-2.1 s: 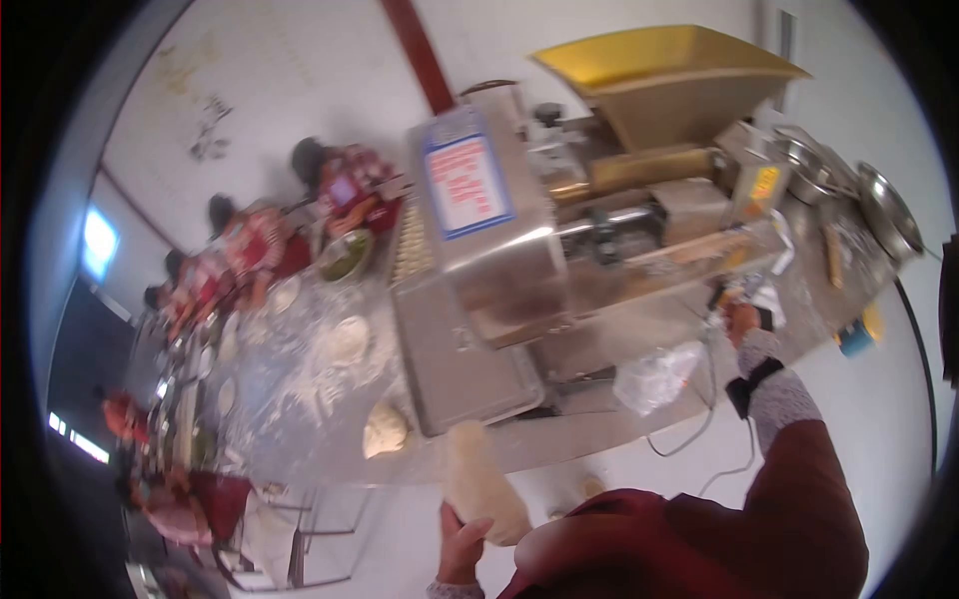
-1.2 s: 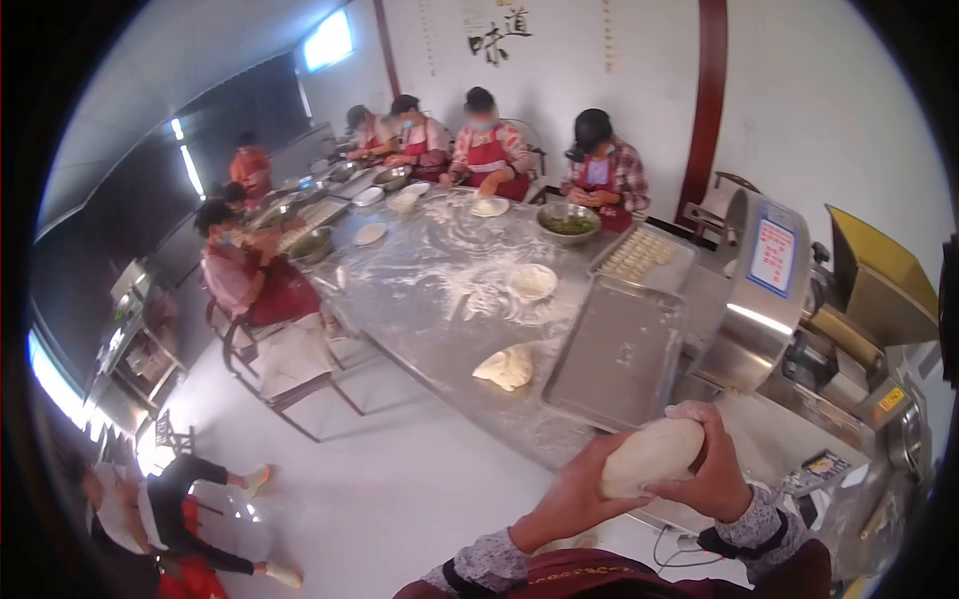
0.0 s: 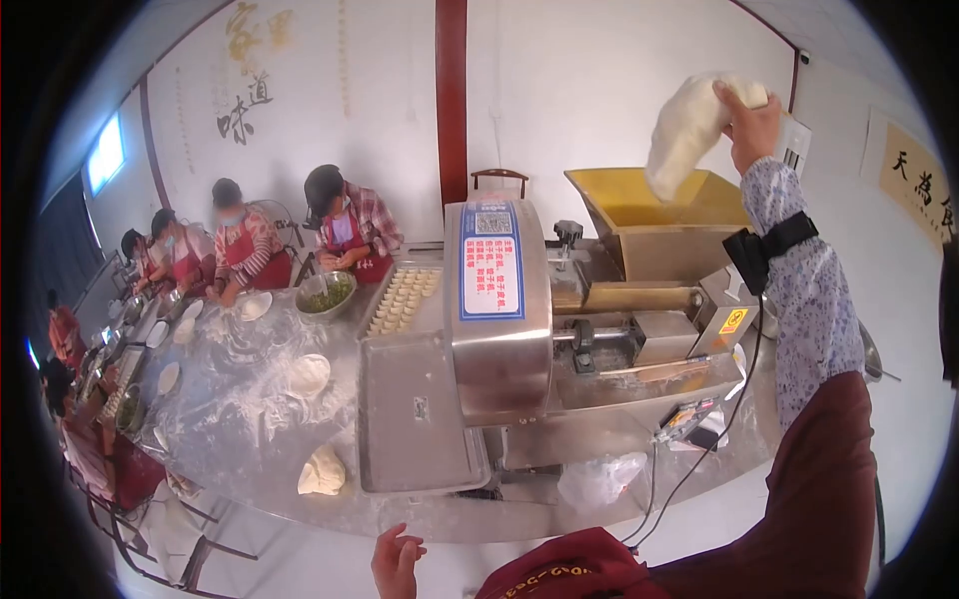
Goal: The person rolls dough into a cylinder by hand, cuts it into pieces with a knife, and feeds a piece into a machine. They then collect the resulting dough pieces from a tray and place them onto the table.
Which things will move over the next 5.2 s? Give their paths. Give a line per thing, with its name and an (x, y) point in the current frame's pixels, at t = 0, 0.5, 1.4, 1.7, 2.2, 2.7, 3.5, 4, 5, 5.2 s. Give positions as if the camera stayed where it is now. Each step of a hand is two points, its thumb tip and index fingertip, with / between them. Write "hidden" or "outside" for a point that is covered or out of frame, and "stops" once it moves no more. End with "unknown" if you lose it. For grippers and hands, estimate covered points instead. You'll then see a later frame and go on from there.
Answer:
long dough cylinder: (692, 127) (618, 210) hidden hidden hidden hidden hidden hidden hidden hidden
cleaver with black handle: (521, 484) (521, 484) (521, 484) (521, 484) hidden hidden hidden hidden (485, 520) (500, 509)
small curved dough scrap: hidden hidden hidden hidden (373, 379) (373, 379) (368, 412) (347, 427) (312, 451) (312, 451)
left hand: (411, 546)/(405, 528) (402, 558)/(396, 543) (358, 584)/(354, 573) (339, 519)/(337, 508) (320, 498)/(307, 468) (328, 486)/(316, 452) (326, 477)/(321, 445) (315, 459)/(315, 441) (318, 393)/(320, 382) (320, 372)/(321, 367)
right hand: (715, 86)/(746, 88) (676, 180)/(682, 167) (457, 566)/(456, 562) (440, 533)/(442, 532) (438, 495)/(429, 504) (433, 487)/(426, 488) (386, 437)/(394, 425) (328, 463)/(332, 451) (501, 524)/(499, 526) (489, 534)/(490, 536)

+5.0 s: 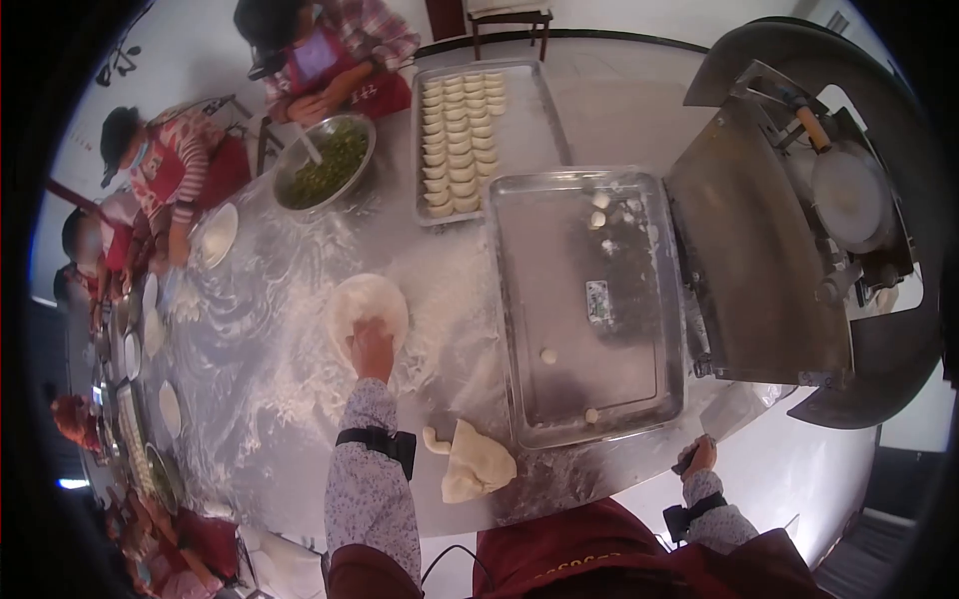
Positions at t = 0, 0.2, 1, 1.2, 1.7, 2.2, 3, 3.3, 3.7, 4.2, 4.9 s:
dough lump: (477, 464) (477, 464) (477, 464) (477, 464) (477, 464) (477, 464) (477, 464) (477, 464) (461, 475) (395, 480) (386, 488)
metal tray with sticker: (586, 307) (586, 307) (586, 307) (586, 307) (590, 307) (592, 251) stops
cleaver with black handle: (697, 446) (716, 434) (716, 451) (714, 444) (658, 443) (672, 456) (583, 413) (422, 478) (390, 515) (378, 522) (396, 505)
left hand: (387, 339)/(381, 318) (381, 307)/(377, 296) (625, 305)/(643, 297) (579, 354)/(594, 325) (522, 350)/(496, 323) (519, 288)/(517, 277) (574, 488)/(566, 463) (438, 512)/(449, 508) (399, 552)/(404, 547) (380, 564)/(386, 559) (379, 540)/(372, 530)
right hand: (699, 437)/(701, 442) (693, 454)/(694, 457) (695, 490)/(695, 488) (694, 488)/(696, 484) (664, 498)/(666, 486) (673, 508)/(675, 498) (589, 484)/(601, 453) (528, 532)/(510, 503) (477, 478)/(491, 435) (431, 489)/(413, 443) (423, 446)/(423, 410)

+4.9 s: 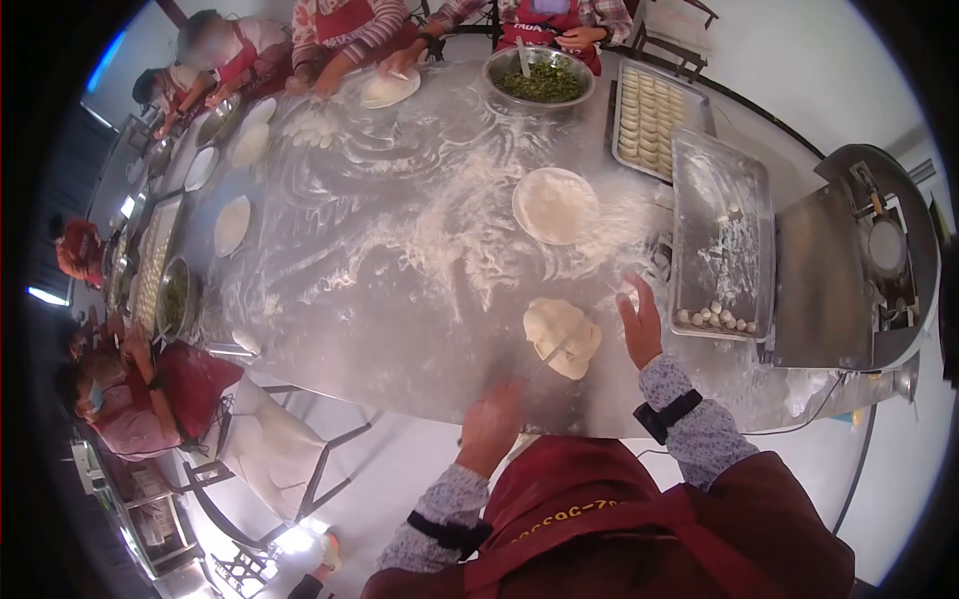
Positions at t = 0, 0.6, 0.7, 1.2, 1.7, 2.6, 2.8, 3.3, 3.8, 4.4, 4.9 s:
dough lump: (562, 335) (557, 318) (556, 319) (554, 321) (554, 320) (585, 300) (597, 309) (587, 312) stops
smaller dough chunk: hidden hidden hidden (577, 354) (665, 353) (659, 354) (658, 355) (671, 368) stops
cleaver with black handle: (524, 374) (555, 353) (556, 355) (547, 361) (594, 399) (601, 404) stops
bunch of small dough pieces: (715, 317) (715, 317) (715, 317) (715, 317) (715, 317) (715, 317) (715, 317) (715, 317) (715, 317) (695, 307) (703, 309)
left hand: (518, 396)/(513, 384) (544, 358)/(544, 350) (547, 359)/(545, 354) (502, 416)/(501, 405) (571, 418)/(561, 413) (603, 316)/(611, 294) (611, 333)/(623, 302) (561, 230)/(557, 208) (708, 225)/(708, 216) (718, 244)/(728, 220) (684, 321)/(705, 303)
right hand: (619, 303)/(630, 273) (560, 298)/(558, 273) (558, 300)/(555, 274) (575, 351)/(596, 321) (661, 371)/(681, 331) (652, 358)/(665, 341) (651, 364)/(664, 341) (700, 374)/(708, 354) (749, 323)/(762, 310) (712, 321)/(723, 298) (707, 319)/(729, 294)

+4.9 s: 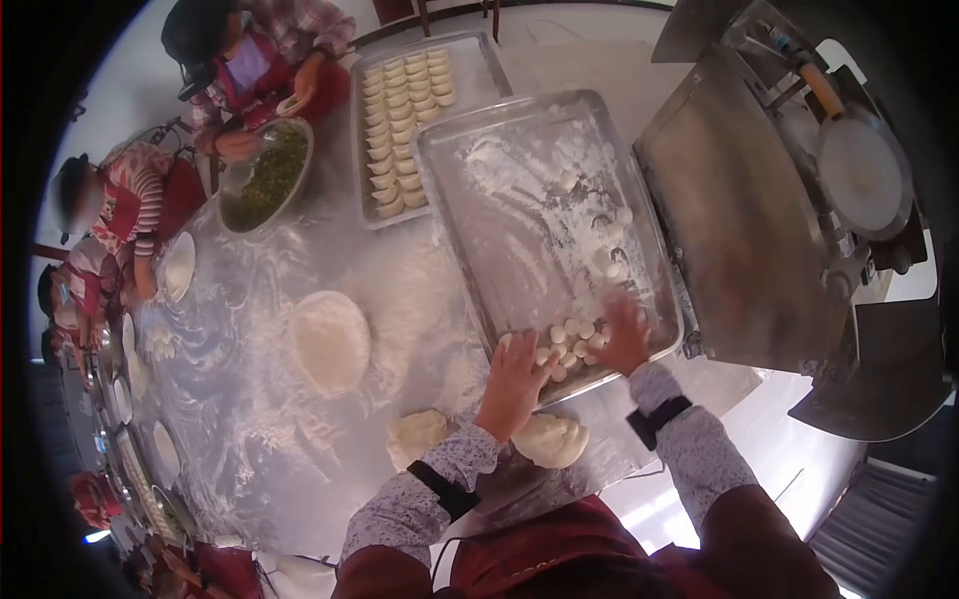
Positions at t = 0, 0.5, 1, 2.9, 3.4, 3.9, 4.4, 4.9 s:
bunch of small dough pieces: (572, 341) (612, 317) (558, 341) (588, 342) (369, 453) (229, 439) stops
left hand: (541, 385)/(558, 353) (599, 234)/(591, 204) (539, 294)/(532, 259) (595, 359)/(599, 313) (339, 476)/(332, 437) (202, 473)/(198, 457) (199, 449)/(186, 441) (198, 444)/(194, 443)
right hand: (586, 347)/(605, 297) (635, 358)/(659, 327) (565, 387)/(564, 334) (582, 350)/(576, 324) (336, 463)/(335, 448) (235, 450)/(233, 423) (280, 420)/(268, 395) (273, 423)/(265, 398)

